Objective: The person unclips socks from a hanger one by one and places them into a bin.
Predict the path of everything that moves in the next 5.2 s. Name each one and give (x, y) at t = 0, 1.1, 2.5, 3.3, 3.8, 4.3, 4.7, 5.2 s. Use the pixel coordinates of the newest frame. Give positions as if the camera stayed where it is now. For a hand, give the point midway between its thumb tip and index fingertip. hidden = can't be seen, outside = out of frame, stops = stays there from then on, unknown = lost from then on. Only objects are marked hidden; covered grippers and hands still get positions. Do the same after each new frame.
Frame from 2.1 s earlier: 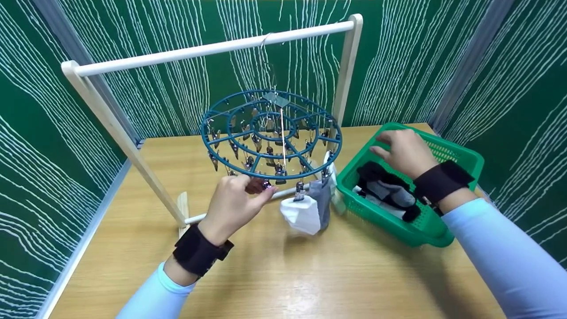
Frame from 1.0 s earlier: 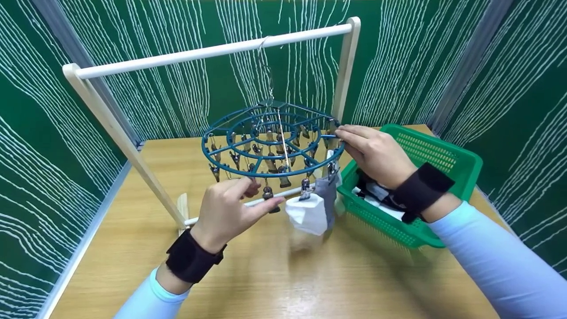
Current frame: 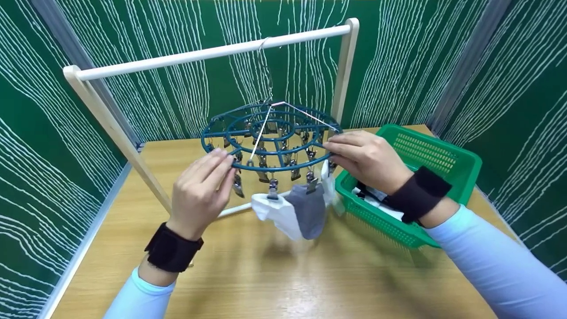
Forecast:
white sock: (277, 214) (277, 214) (277, 214) (273, 211) (274, 211) (274, 216) (288, 244) (322, 233)
left hand: (244, 163) (276, 188) (282, 189) (282, 187) (282, 186) (279, 186) stops
right hand: (339, 151) (332, 155) (323, 199) (294, 222) (287, 214) (288, 221) (303, 226) (323, 217)

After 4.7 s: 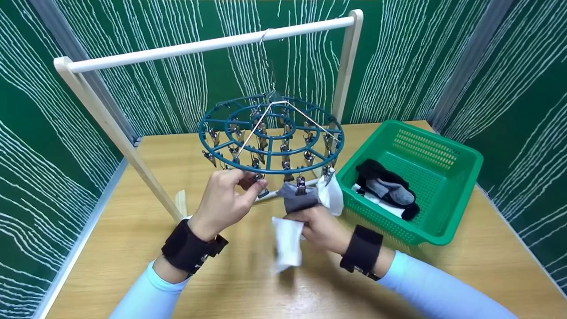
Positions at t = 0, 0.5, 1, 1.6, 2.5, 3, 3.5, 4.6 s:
white sock: (287, 241) (322, 231) (359, 199) (399, 155) (385, 183) stops
right hand: (302, 223) (323, 214) (364, 180) (418, 142) (399, 171) (393, 177) (373, 150) (343, 147)

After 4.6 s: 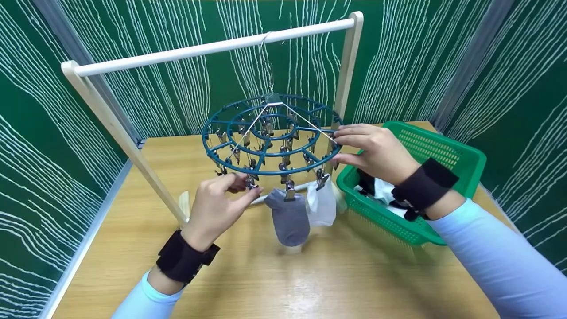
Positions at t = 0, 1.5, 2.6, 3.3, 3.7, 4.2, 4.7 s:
gray sock: (290, 218) (290, 218) (290, 218) (279, 215) (280, 208) (276, 216) (294, 236)
left hand: (268, 185) (295, 191) (291, 191) (290, 187) (289, 186) (287, 185) (283, 186)
right hand: (345, 148) (338, 156) (311, 221) (290, 213) (300, 217) (301, 223) (312, 219)

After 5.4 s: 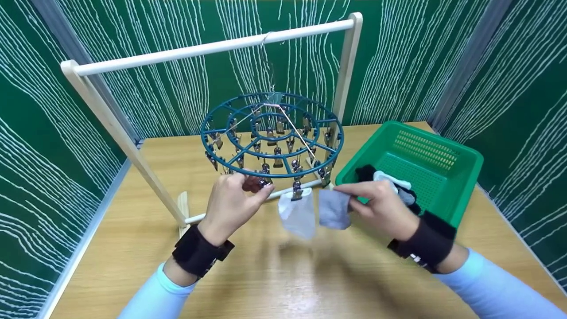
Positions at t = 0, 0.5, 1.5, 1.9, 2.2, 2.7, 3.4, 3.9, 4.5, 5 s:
gray sock: (334, 209) (366, 175) (386, 167) (383, 178) (380, 181) (391, 180) stops
left hand: (281, 185) (279, 184) (277, 183) (276, 184) (275, 184) (271, 182) (262, 182) (255, 184) (278, 190) (287, 192)
right hand: (353, 191) (386, 160) (406, 156) (401, 172) (400, 176) (377, 147) (342, 155) (338, 160) stops

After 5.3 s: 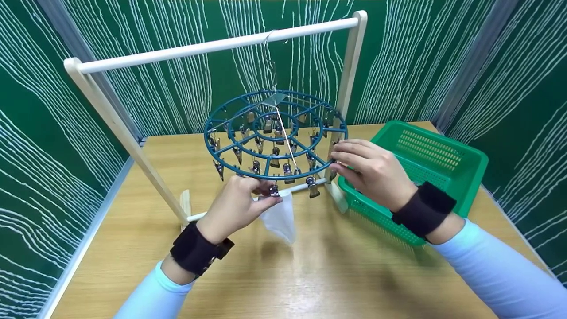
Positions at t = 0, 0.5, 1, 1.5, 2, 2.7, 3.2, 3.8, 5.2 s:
white sock: (280, 218) (280, 218) (280, 218) (281, 210) (281, 212) (292, 232) (322, 219) (364, 183) (399, 172)
right hand: (342, 161) (345, 179) (322, 205) (297, 220) (292, 216) (310, 217) (332, 204) (378, 170) (420, 167)

